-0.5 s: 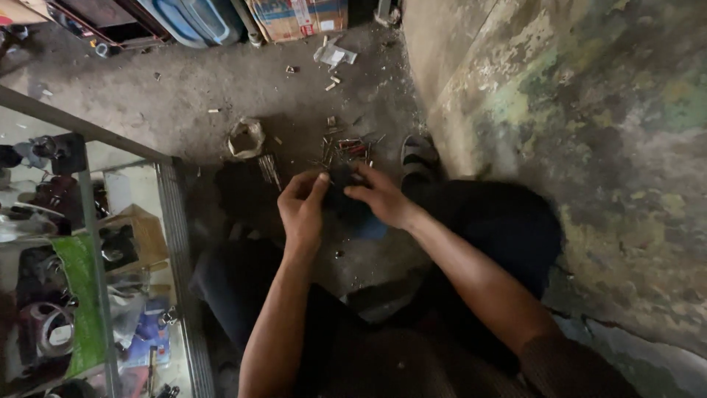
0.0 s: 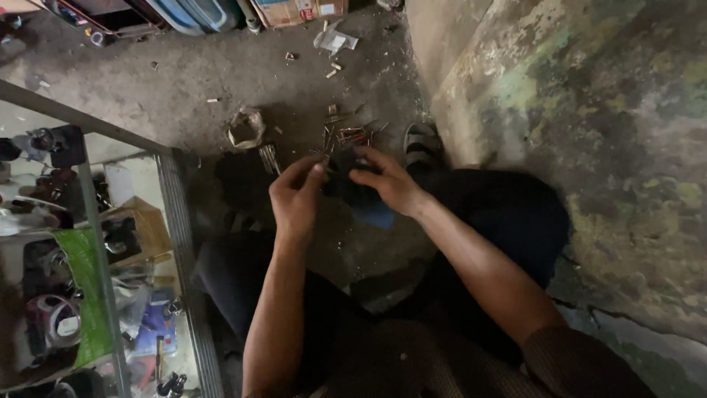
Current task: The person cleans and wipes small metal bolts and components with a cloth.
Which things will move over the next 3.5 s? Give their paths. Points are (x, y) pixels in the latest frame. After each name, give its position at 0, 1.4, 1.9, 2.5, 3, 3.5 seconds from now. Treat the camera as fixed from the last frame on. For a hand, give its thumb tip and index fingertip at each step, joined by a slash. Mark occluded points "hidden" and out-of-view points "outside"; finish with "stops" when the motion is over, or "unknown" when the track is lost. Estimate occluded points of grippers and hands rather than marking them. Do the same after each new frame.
dark blue cloth: (356, 188) (361, 181) (358, 192) (351, 176) (356, 177) (379, 159)
small metal bolt: (326, 165) (322, 169) (336, 174) (332, 166) (337, 168) (350, 174)
left hand: (321, 166)/(321, 158) (316, 169)/(318, 168) (333, 176)/(328, 167) (328, 171)/(324, 164) (335, 175)/(332, 166) (352, 185)/(347, 172)
right hand: (354, 174)/(346, 154) (368, 163)/(359, 161) (353, 180)/(343, 173) (350, 173)/(347, 166) (366, 168)/(357, 164) (395, 154)/(395, 138)

